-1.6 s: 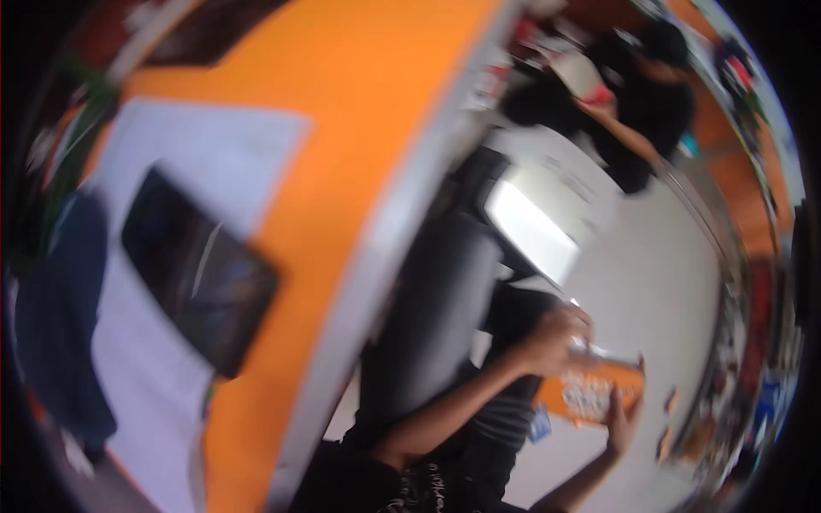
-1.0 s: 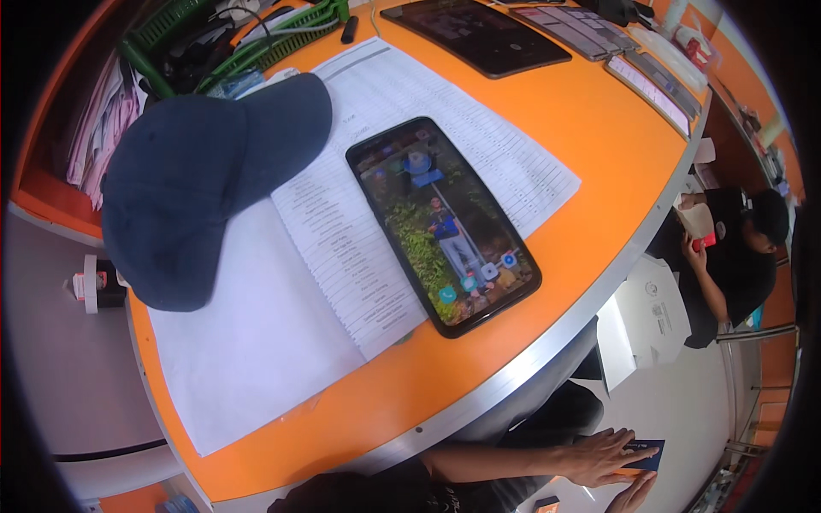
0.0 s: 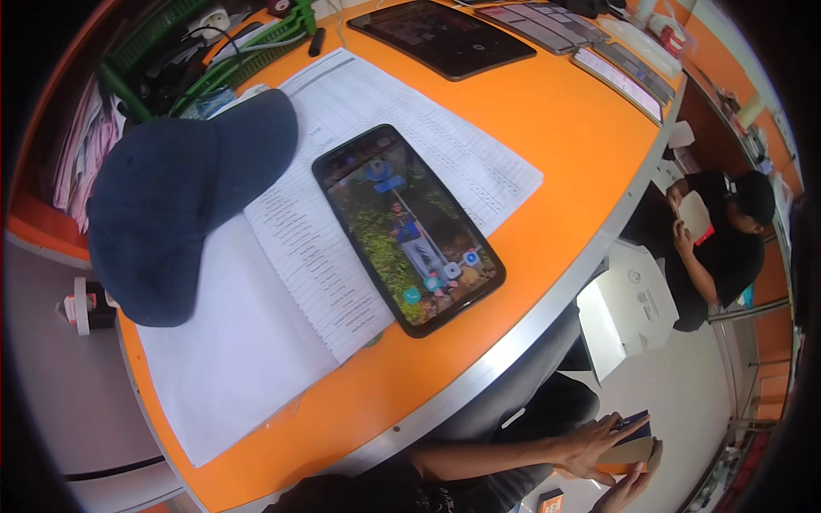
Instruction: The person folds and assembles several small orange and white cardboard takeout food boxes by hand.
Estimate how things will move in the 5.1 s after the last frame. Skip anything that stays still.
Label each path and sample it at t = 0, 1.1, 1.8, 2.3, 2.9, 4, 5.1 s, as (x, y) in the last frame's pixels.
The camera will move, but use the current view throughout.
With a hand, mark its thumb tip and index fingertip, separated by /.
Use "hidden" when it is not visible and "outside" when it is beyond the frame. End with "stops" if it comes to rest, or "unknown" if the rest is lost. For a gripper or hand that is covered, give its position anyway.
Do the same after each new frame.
orange Mang Katsu takeout box: (627, 448) (624, 425) (619, 420) (599, 478) (574, 479) stops
orange Mang Katsu takeout box: (621, 308) (621, 308) (621, 308) (621, 308) (621, 308) (627, 441) (579, 399)
left hand: (606, 485)/(644, 413) (610, 413)/(607, 376) (595, 391)/(592, 365) (591, 411)/(595, 385) (584, 372)/(589, 379) (604, 432)/(605, 393) (581, 440)/(564, 442)
right hand: (641, 460)/(657, 441) (558, 458)/(627, 439) (597, 446)/(623, 440) (581, 494)/(570, 486) (606, 362)/(614, 369) (594, 479)/(600, 473) (565, 467)/(586, 459)

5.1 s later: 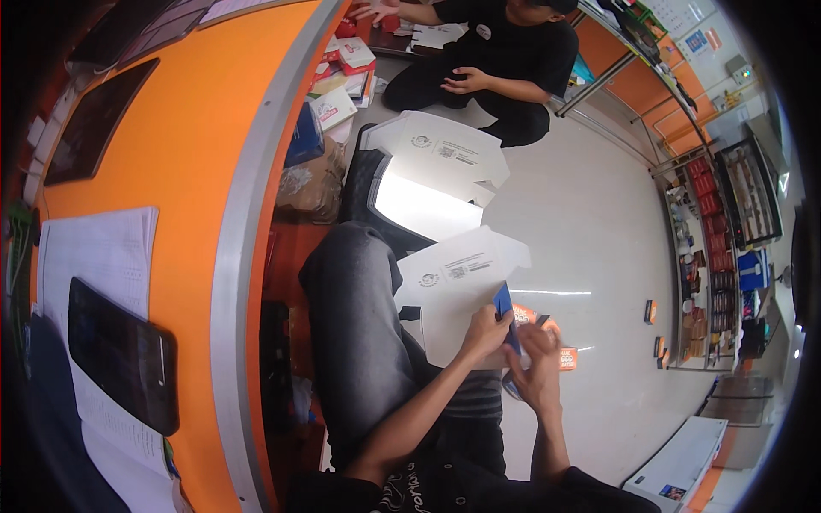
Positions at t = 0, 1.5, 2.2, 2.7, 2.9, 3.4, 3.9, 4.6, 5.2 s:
orange Mang Katsu takeout box: (462, 292) (476, 277) (472, 282) (515, 279) (521, 272) (537, 273) (529, 280) (506, 320) (487, 311)
left hand: (512, 310)/(500, 322) (525, 304)/(530, 309) (524, 318)/(522, 315) (523, 348)/(532, 333) (524, 344)/(531, 330) (524, 348)/(533, 331) (526, 341)/(535, 325) (538, 367)/(538, 346) (525, 351)/(521, 340)
right hand: (514, 349)/(527, 328) (517, 342)/(528, 318) (546, 321)/(543, 305) (563, 297)/(560, 298) (572, 292)/(566, 296) (578, 309)/(573, 305) (570, 318)/(569, 309) (548, 333)/(548, 325) (526, 308)/(526, 312)

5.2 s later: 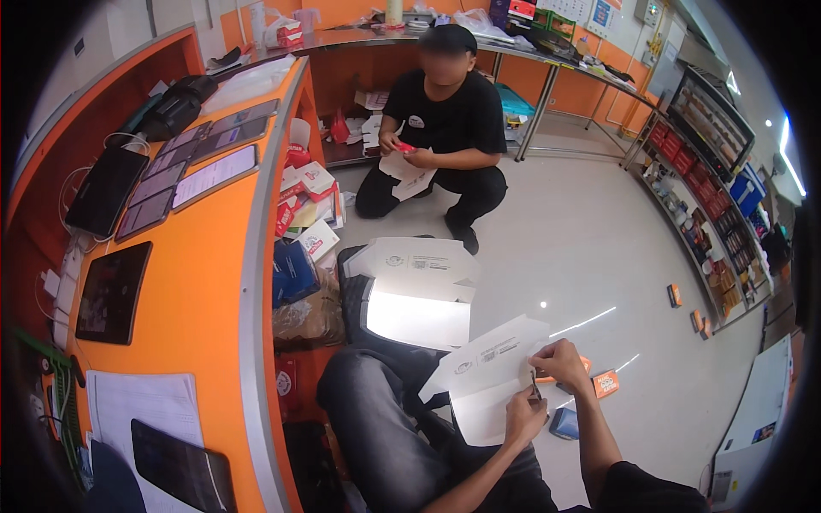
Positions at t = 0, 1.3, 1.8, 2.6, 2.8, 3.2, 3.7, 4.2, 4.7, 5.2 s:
orange Mang Katsu takeout box: (490, 382) (541, 387) (483, 396) (486, 434) (501, 434) (520, 446) (508, 454) (521, 443) (527, 444) (532, 446)
left hand: (546, 401)/(541, 392) (481, 384)/(484, 342) (438, 375)/(435, 374) (396, 404)/(400, 383) (443, 408)/(429, 371) (486, 416)/(495, 403) (515, 425)/(510, 420) (509, 412)/(500, 414) (473, 449)/(483, 432) (488, 491)/(505, 442)
right hand: (533, 363)/(536, 365) (562, 364)/(545, 372) (554, 377)/(527, 377) (536, 400)/(525, 394) (531, 406)/(522, 397) (533, 410)/(515, 395) (541, 421)/(518, 412) (539, 396)/(533, 392) (579, 396)/(561, 393) (564, 448)/(559, 418)

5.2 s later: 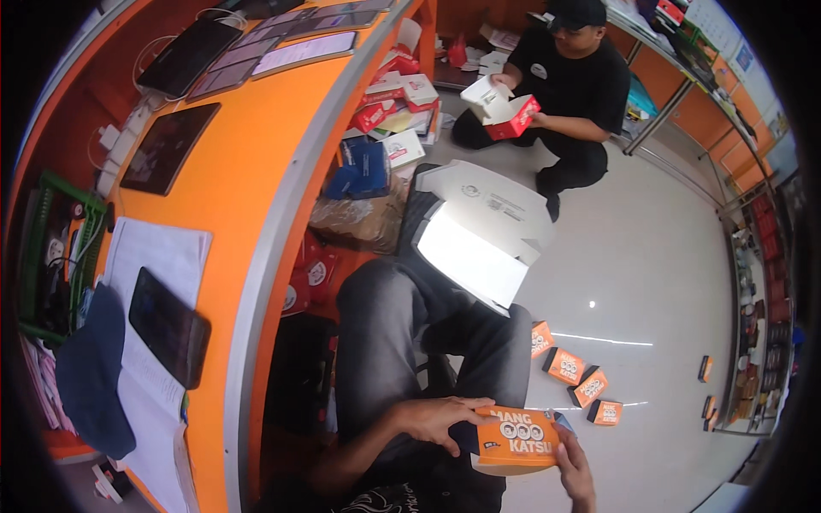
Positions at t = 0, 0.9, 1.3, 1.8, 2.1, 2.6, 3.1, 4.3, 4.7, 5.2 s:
orange Mang Katsu takeout box: (518, 439) (526, 435) (526, 433) (523, 428) (540, 406) (545, 365) (568, 376) (539, 395) stops
left hand: (455, 462)/(497, 421) (559, 402)/(563, 377) (565, 397)/(560, 378) (559, 391)/(564, 379) (557, 357)/(557, 344) (530, 320)/(525, 309) (547, 337)/(541, 321) (540, 371)/(550, 346) (537, 372)/(538, 359) (534, 371)/(531, 357)
right hand: (544, 457)/(555, 424) (552, 410)/(569, 386) (563, 399)/(569, 393) (568, 386)/(560, 387) (586, 364)/(596, 347) (578, 339)/(586, 317) (593, 340)/(599, 317) (546, 378)/(560, 341) (536, 376)/(558, 340) (537, 374)/(550, 343)

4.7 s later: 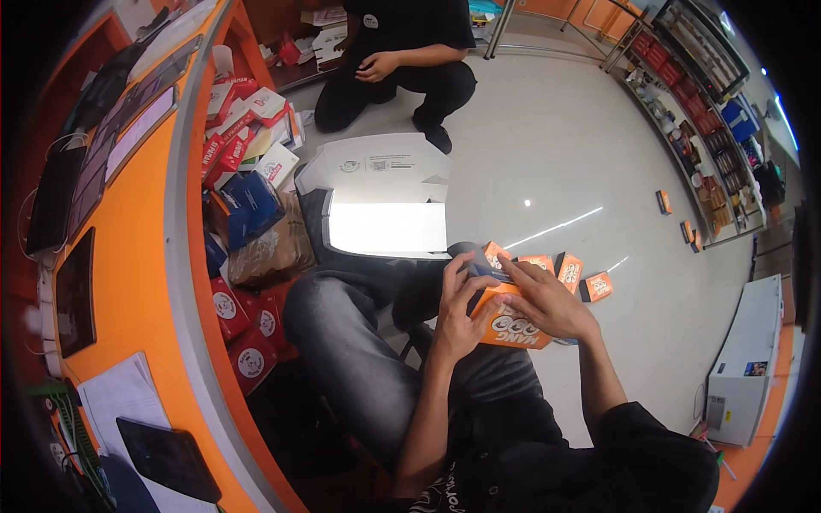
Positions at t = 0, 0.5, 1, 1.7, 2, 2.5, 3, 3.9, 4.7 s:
orange Mang Katsu takeout box: (513, 315) (513, 318) (516, 315) (517, 320) (511, 306) (509, 306) (499, 329) (513, 276) (510, 280)
left hand: (501, 296)/(495, 284) (499, 296)/(488, 286) (498, 292)/(487, 282) (487, 287)/(485, 274) (486, 288)/(483, 279) (481, 287)/(476, 274) (518, 325)/(500, 271) (532, 292)/(495, 245) (536, 297)/(488, 244)
right hand: (502, 300)/(504, 255) (503, 297)/(499, 262) (504, 295)/(505, 253) (508, 297)/(503, 272) (526, 304)/(515, 275) (525, 293)/(519, 269) (516, 322)/(513, 264) (517, 269)/(532, 219) (515, 273)/(537, 215)

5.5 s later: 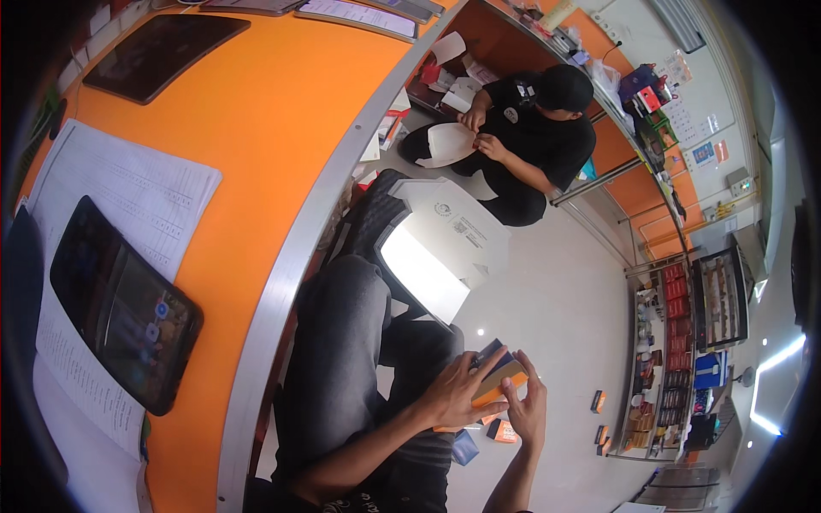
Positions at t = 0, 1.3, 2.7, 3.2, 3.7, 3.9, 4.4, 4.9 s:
orange Mang Katsu takeout box: (490, 385) (487, 380) (472, 393) (464, 390) (459, 387) (453, 386) (454, 392) (511, 414)
left hand: (504, 409)/(498, 345) (502, 393)/(506, 350) (456, 364)/(460, 356) (447, 362)/(448, 351) (445, 347)/(445, 339) (438, 340)/(439, 336) (446, 343)/(447, 349) (454, 342)/(446, 323)
right hand: (499, 378)/(519, 353) (511, 363)/(514, 338) (508, 381)/(500, 375) (500, 383)/(493, 374) (493, 381)/(487, 375) (493, 383)/(485, 377) (499, 391)/(485, 384) (523, 435)/(508, 425)

